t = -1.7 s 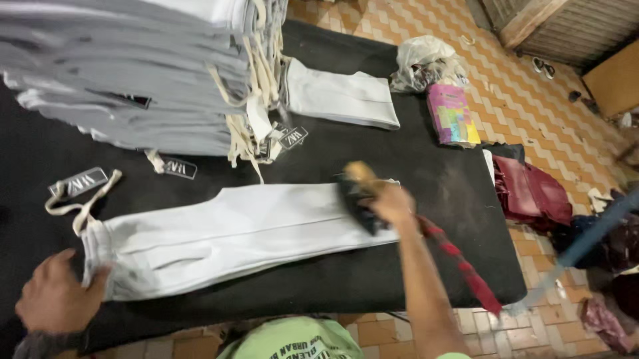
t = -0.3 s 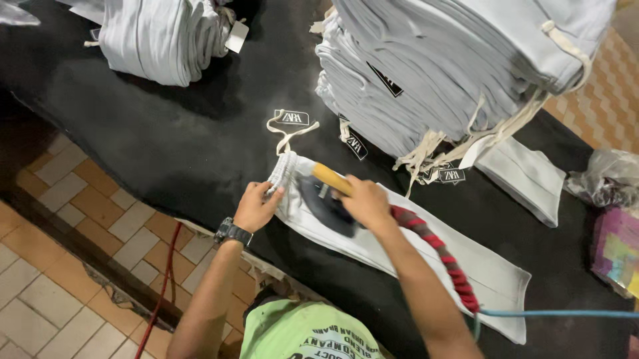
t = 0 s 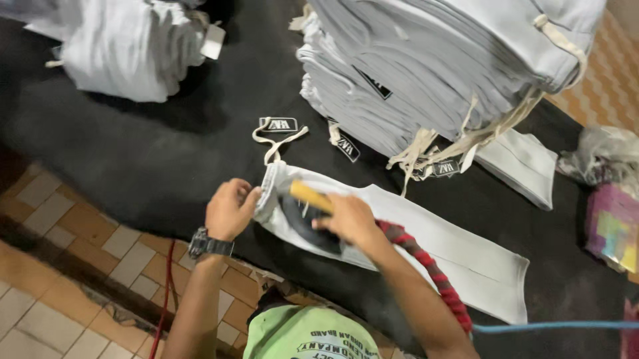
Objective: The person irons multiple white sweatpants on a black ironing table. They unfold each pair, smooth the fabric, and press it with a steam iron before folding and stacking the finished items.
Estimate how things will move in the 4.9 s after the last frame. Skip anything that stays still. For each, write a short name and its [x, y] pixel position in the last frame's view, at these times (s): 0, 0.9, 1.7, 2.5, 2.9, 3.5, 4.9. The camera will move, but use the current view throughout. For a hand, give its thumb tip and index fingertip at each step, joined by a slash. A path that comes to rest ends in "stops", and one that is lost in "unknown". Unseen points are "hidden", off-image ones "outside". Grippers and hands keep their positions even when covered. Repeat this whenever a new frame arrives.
steam iron with wooden handle: [310, 216] [555, 314] [574, 301] stops
white drawstring sweatpants: [394, 237] [380, 231] [367, 218] [329, 214] [329, 212] [321, 212] [419, 248]
left hand: [262, 190]/[251, 188] [394, 267]/[391, 252] [391, 210]/[393, 190] [267, 207]/[259, 192] [267, 205]/[257, 189] [252, 201]/[240, 186] [354, 187]/[347, 176]
right hand: [312, 227]/[324, 204] [561, 312]/[589, 316] [400, 266]/[437, 264] [389, 196]/[396, 185] [378, 200]/[403, 179] [359, 265]/[372, 242] [507, 302]/[503, 292]

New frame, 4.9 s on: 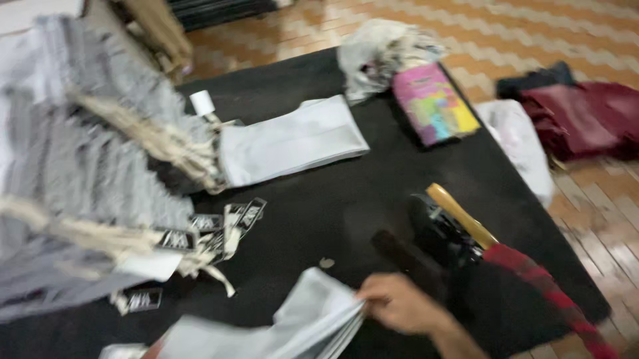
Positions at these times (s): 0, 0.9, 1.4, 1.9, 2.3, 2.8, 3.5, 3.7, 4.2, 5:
white drawstring sweatpants: [265, 329] [289, 139] [288, 149] stops
white drawstring sweatpants: outside outside outside outside outside outside [249, 343] [259, 348] [276, 337] [242, 337]
left hand: [176, 327]/[171, 316] [230, 146]/[216, 139] [283, 192]/[253, 171] unknown
right hand: [362, 310]/[351, 304] [353, 140]/[367, 137] [323, 188]/[347, 174] outside/[253, 338] [259, 342]/[267, 322] [235, 314]/[245, 298] [301, 324]/[302, 304] outside/[301, 339] outside/[299, 350] [395, 330]/[403, 322]

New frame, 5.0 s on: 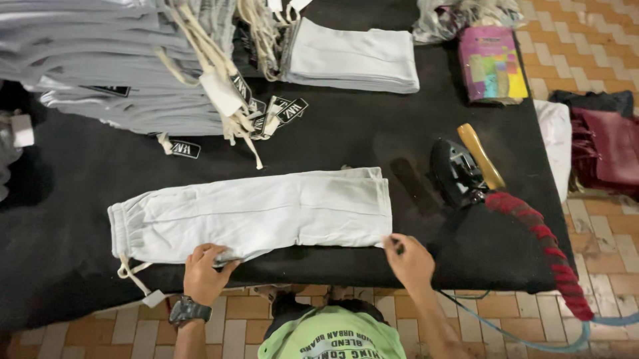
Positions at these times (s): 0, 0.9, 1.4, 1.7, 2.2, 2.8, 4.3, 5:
white drawstring sweatpants: [255, 214] [248, 216] [248, 213] [246, 214] [245, 216] [262, 227] [281, 202] [282, 210]
left hand: [232, 260]/[224, 250] [211, 261]/[203, 258] [217, 249]/[208, 246] [217, 256]/[209, 256] [213, 253]/[206, 252] [224, 273]/[217, 269] [331, 216]/[324, 204] [364, 166]/[356, 166]
right hand: [388, 241]/[396, 239] [375, 215]/[395, 213] [400, 170]/[401, 172] [384, 205]/[390, 215] [382, 217]/[396, 219] [406, 243]/[422, 239] [413, 195]/[421, 191] [381, 185]/[385, 166]

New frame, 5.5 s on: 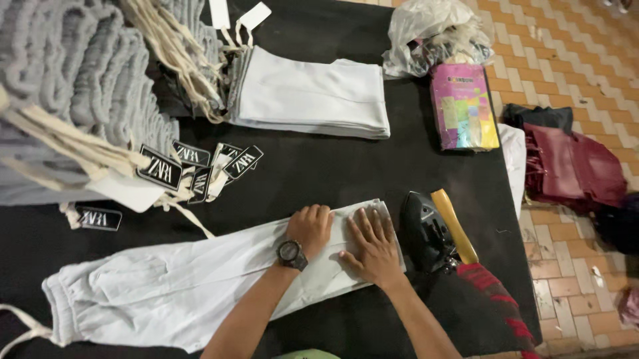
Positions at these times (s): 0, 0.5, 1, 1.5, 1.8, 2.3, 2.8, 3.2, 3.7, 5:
steam iron with wooden handle: [434, 231] [434, 229] [379, 238] [302, 241] [218, 267] [390, 223] [301, 282] [214, 317] [212, 274] [159, 278]
white drawstring sweatpants: [225, 281] [232, 275] [226, 270] [218, 270] [227, 272] [219, 268] [225, 270] [234, 262] [241, 267] [245, 273]
left hand: [332, 214]/[325, 214] [268, 237]/[254, 233] [170, 251]/[158, 240] [108, 262]/[91, 260] [111, 258]/[83, 252] [200, 333]/[191, 326] [192, 333]/[189, 327] [82, 318]/[56, 321] [72, 320]/[49, 330] [74, 268]/[68, 278]
right hand: [340, 253]/[350, 215] [453, 228]/[466, 222] [397, 228]/[406, 216] [308, 231]/[317, 216] [217, 261]/[235, 237] [387, 213]/[412, 202] [316, 276]/[310, 258] [217, 311]/[226, 292] [218, 261]/[236, 242] [171, 283]/[178, 262]

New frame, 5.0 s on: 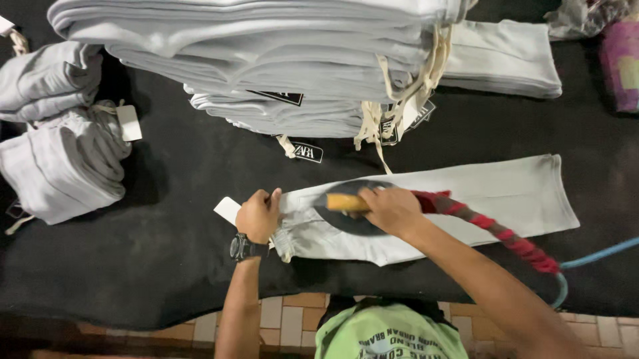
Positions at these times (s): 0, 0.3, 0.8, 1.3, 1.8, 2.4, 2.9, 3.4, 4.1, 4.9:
steam iron with wooden handle: [355, 206] [309, 206] [414, 246] [600, 205] outside outside outside outside outside [485, 189]
white drawstring sweatpants: [419, 212] [419, 205] [397, 207] [382, 209] [392, 209] [379, 209] [385, 211] [388, 213] stops
left hand: [284, 193]/[273, 203] [273, 226]/[257, 220] [264, 246]/[242, 242] [320, 207]/[317, 173] [299, 205]/[304, 199] [317, 263]/[311, 248] [366, 245]/[363, 241] [429, 224]/[416, 210] [473, 217]/[454, 183] [365, 173]/[356, 171]
right hand: [360, 213]/[366, 196] [300, 218]/[308, 198] [419, 256]/[420, 235] [603, 195]/[633, 188] [519, 170]/[513, 151] [556, 225]/[550, 214] [543, 181]/[559, 174] [532, 168]/[539, 162] [537, 176]/[554, 150] [494, 177]/[495, 160]

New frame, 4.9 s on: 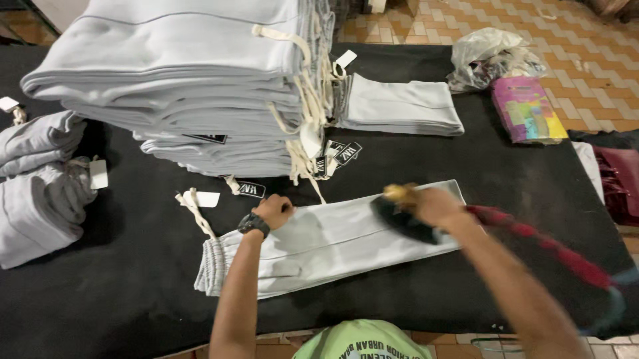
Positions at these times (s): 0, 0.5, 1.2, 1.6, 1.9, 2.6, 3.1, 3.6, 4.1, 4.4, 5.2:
steam iron with wooden handle: [406, 214] [297, 220] [453, 210] [386, 250] [349, 249] [298, 272] [492, 220] [518, 209] stops
white drawstring sweatpants: [329, 242] [340, 242] [325, 240] [332, 237] [338, 233] [341, 230] [324, 244] [325, 236] [272, 235] [274, 249] [265, 257]
left hand: [300, 206]/[294, 206] [234, 252]/[220, 236] [229, 283]/[206, 283] [208, 279]/[205, 288] [222, 274]/[207, 268] [201, 280]/[202, 276] [202, 283]/[196, 281] [385, 288]/[379, 286] [239, 240]/[236, 234] [230, 272]/[208, 267] [221, 265]/[201, 275]
right hand: [416, 204]/[416, 190] [295, 211]/[289, 198] [460, 199]/[461, 182] [395, 246]/[383, 223] [352, 244]/[355, 226] [305, 279]/[293, 248] [490, 222]/[511, 203] [452, 225]/[471, 219] [344, 266]/[351, 240] [339, 282]/[339, 248] [352, 277]/[339, 268]

